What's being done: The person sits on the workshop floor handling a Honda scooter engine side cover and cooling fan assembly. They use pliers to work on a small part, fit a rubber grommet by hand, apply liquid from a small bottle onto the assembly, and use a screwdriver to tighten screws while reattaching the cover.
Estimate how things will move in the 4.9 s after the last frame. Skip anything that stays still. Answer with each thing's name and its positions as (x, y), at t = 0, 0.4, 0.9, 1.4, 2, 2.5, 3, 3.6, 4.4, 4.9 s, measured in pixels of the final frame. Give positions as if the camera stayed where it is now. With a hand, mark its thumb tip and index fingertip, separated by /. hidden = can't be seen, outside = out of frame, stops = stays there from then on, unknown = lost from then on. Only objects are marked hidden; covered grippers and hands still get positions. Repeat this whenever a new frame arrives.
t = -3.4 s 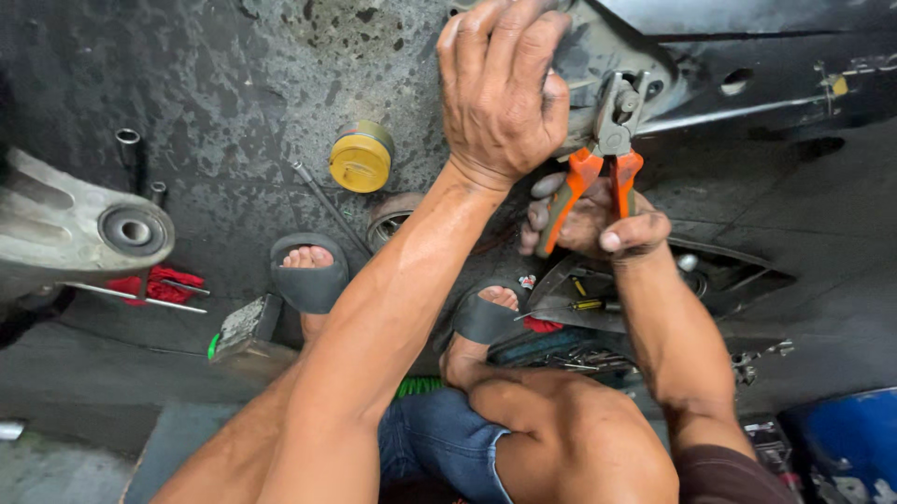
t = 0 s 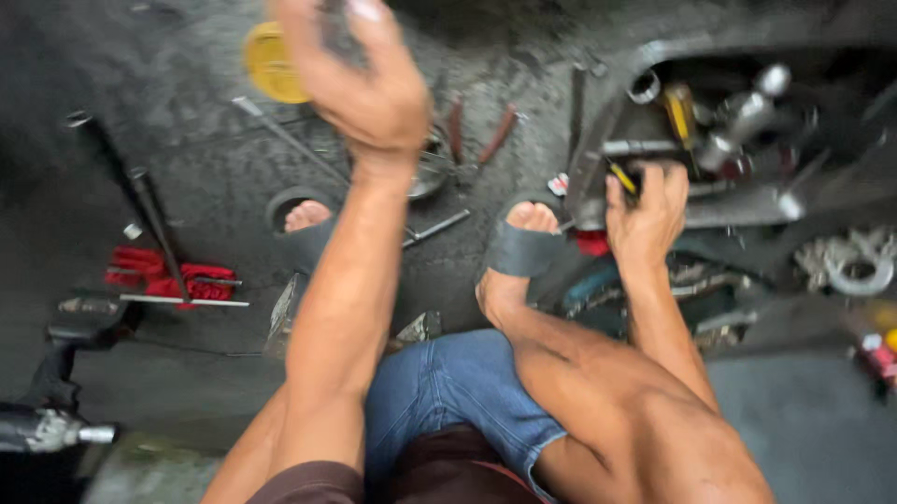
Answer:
short yellow and black screwdriver: (621, 176) (744, 106) outside outside outside outside (549, 139) hidden hidden hidden
small crumpled red and white tube: (558, 183) (558, 183) (558, 183) (558, 183) (558, 183) (558, 183) (558, 183) (558, 183) (558, 183) (563, 163)
left hand: (366, 8)/outside outside outside outside outside outside (433, 155)/(417, 81) (247, 296)/(207, 274) (245, 227)/(224, 210) (260, 237)/(251, 227)
right hand: (611, 184)/(637, 168) (720, 116)/(756, 87) outside outside outside outside (536, 147)/(557, 112) (586, 134)/(604, 111) (658, 266)/(665, 258) (541, 148)/(562, 121)

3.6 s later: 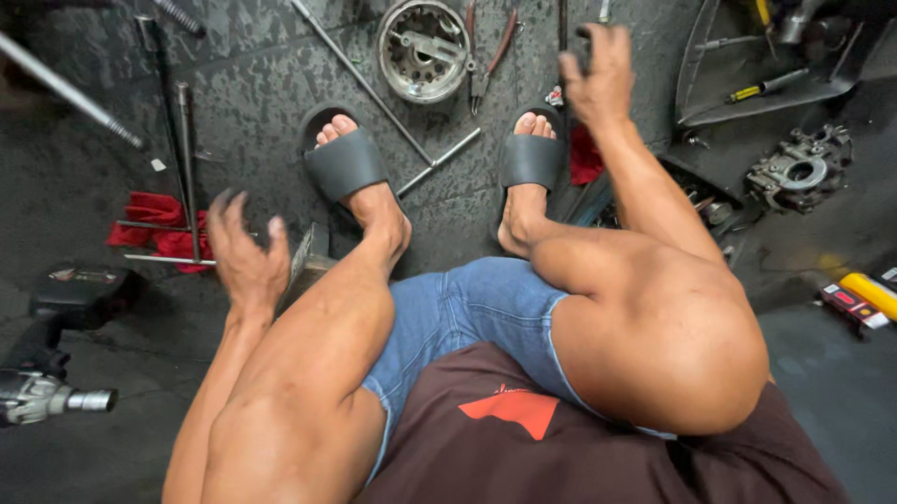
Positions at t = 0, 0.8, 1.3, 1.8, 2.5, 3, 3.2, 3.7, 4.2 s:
short yellow and black screwdriver: hidden hidden hidden outside (317, 133) hidden hidden hidden (296, 114)
small crumpled red and white tube: (555, 97) (555, 97) (558, 82) (484, 107) (326, 161) (355, 167) (365, 168) (345, 175) hidden
small white cap: (158, 165) (158, 165) (158, 165) (198, 167) (281, 170) (315, 175) (319, 181) (299, 201) hidden
left hand: (275, 223)/(238, 193) (281, 142)/(263, 121) (286, 174)/(275, 166) (154, 125)/(139, 135) (273, 174)/(281, 155) (320, 177)/(317, 156) (327, 183)/(321, 164) (307, 193)/(302, 176) (296, 164)/(300, 167)
right hand: (576, 49)/(590, 20) (658, 136)/(662, 130) (540, 66)/(555, 40) (540, 8)/outside (320, 158)/(308, 148) (338, 162)/(340, 146) (348, 162)/(349, 147) (325, 177)/(324, 164) (305, 156)/(299, 131)

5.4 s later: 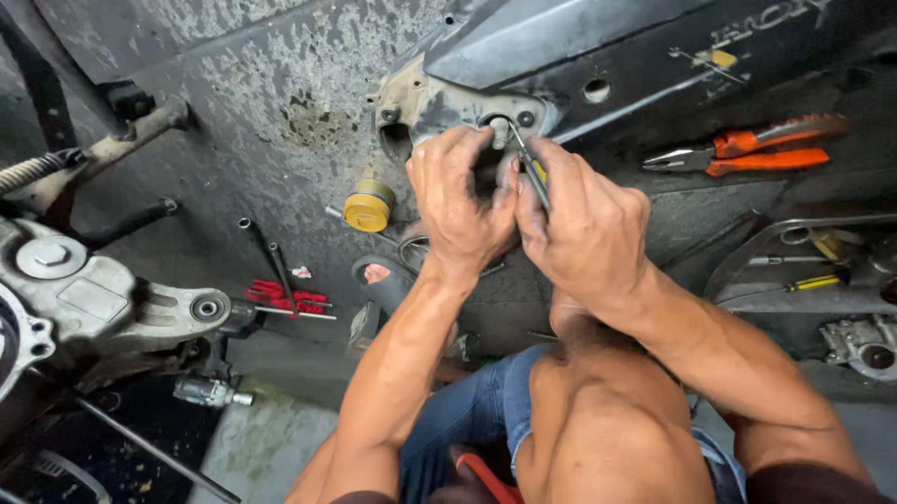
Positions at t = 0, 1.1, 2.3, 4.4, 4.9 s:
short yellow and black screwdriver: (533, 171) (569, 175) (546, 174) hidden hidden
Honda engine side cover: (645, 70) (645, 70) (645, 70) (632, 263) (732, 275)
left hand: (509, 163)/(481, 134) (526, 148)/(499, 129) (486, 147)/(457, 142) (290, 230)/(275, 170) unknown
right hand: (524, 177)/(536, 138) (551, 173)/(558, 144) (537, 170)/(542, 155) (686, 426)/(647, 382) outside/(704, 480)

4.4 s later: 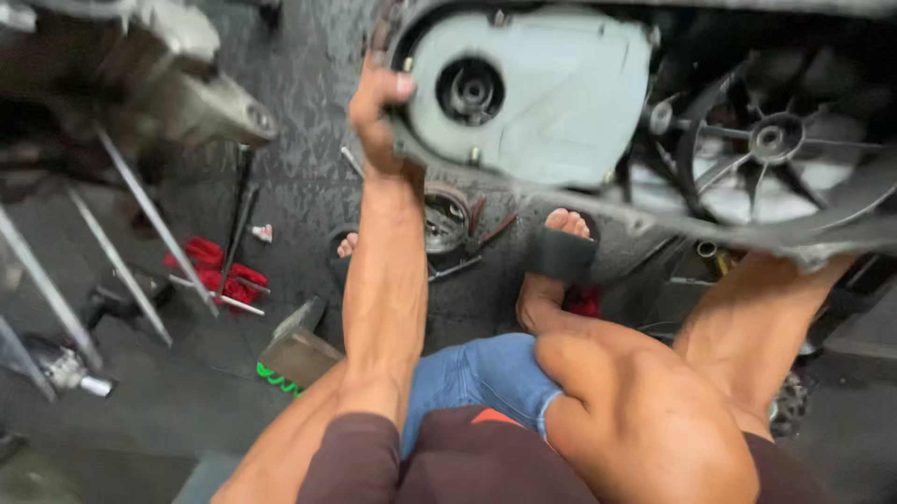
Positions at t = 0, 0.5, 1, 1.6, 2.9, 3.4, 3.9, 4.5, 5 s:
Honda engine side cover: (659, 119) (739, 84) (679, 77) (607, 89) (638, 104) (627, 79) (629, 93) (639, 172) (641, 175)
right hand: (679, 281)/(640, 268) (771, 325)/(702, 302) outside/(896, 46) (848, 56)/(819, 21) outside unknown

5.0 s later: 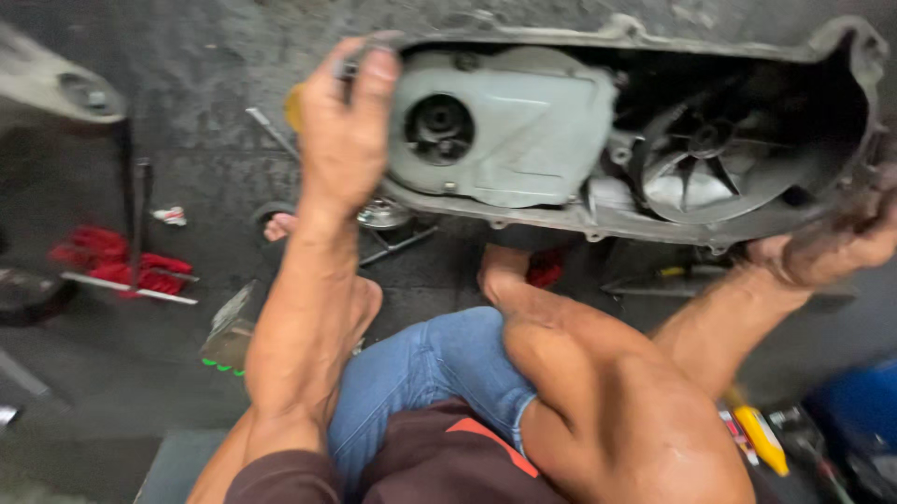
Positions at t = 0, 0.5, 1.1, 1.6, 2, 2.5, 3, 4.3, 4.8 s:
Honda engine side cover: (617, 133) (633, 217) (552, 202) (441, 207) (433, 209) (433, 215) (426, 212) (430, 210) (421, 204)
left hand: (387, 53)/(392, 36) (445, 313)/(460, 224) (358, 260)/(381, 213) (271, 387)/(275, 325) (274, 382)/(278, 326) (265, 382)/(277, 331) (257, 373)/(270, 323) (267, 388)/(279, 328) (269, 386)/(279, 325)
right hand: (891, 198)/(870, 132) (695, 287)/(670, 211) (547, 358)/(524, 290) (540, 340)/(514, 291) (532, 339)/(506, 292) (530, 345)/(505, 299) (525, 343)/(498, 299) (523, 343)/(495, 300) (495, 329)/(467, 283)

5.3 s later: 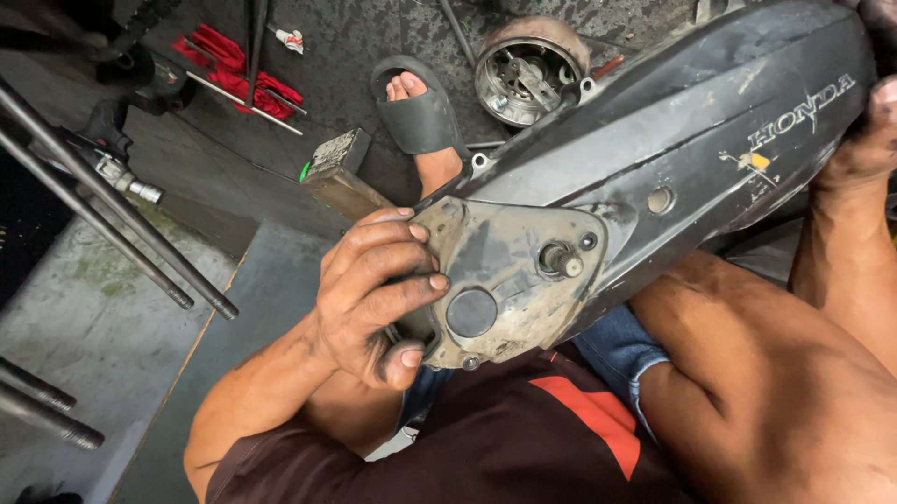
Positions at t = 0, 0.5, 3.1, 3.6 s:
Honda engine side cover: (656, 193) (645, 187) outside outside
left hand: (425, 345)/(439, 280) (417, 336)/(429, 268) outside (380, 113)/(371, 99)
right hand: (679, 372)/(666, 306) (668, 374)/(656, 308) (589, 263)/(615, 258) (690, 256)/(690, 254)

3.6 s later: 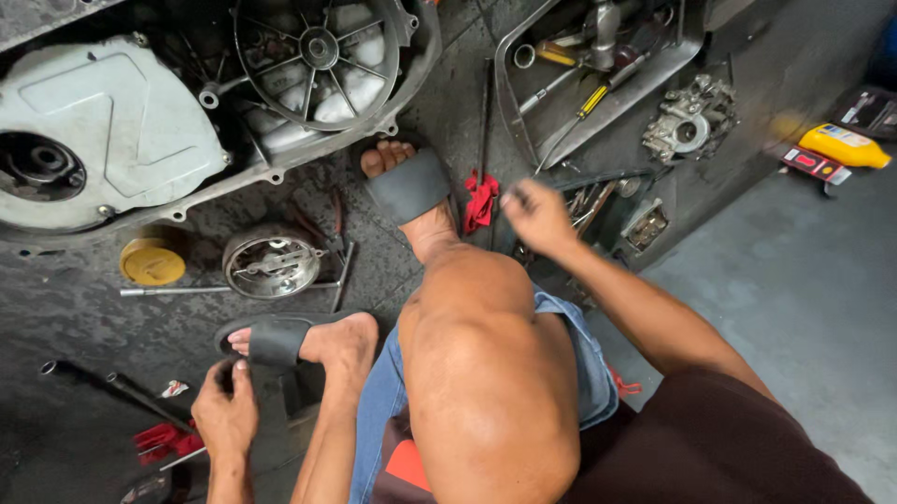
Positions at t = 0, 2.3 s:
Honda engine side cover: (203, 105) (300, 22)
left hand: (238, 364)/(232, 361) outside/(53, 154)
right hand: (507, 198)/(511, 195) outside

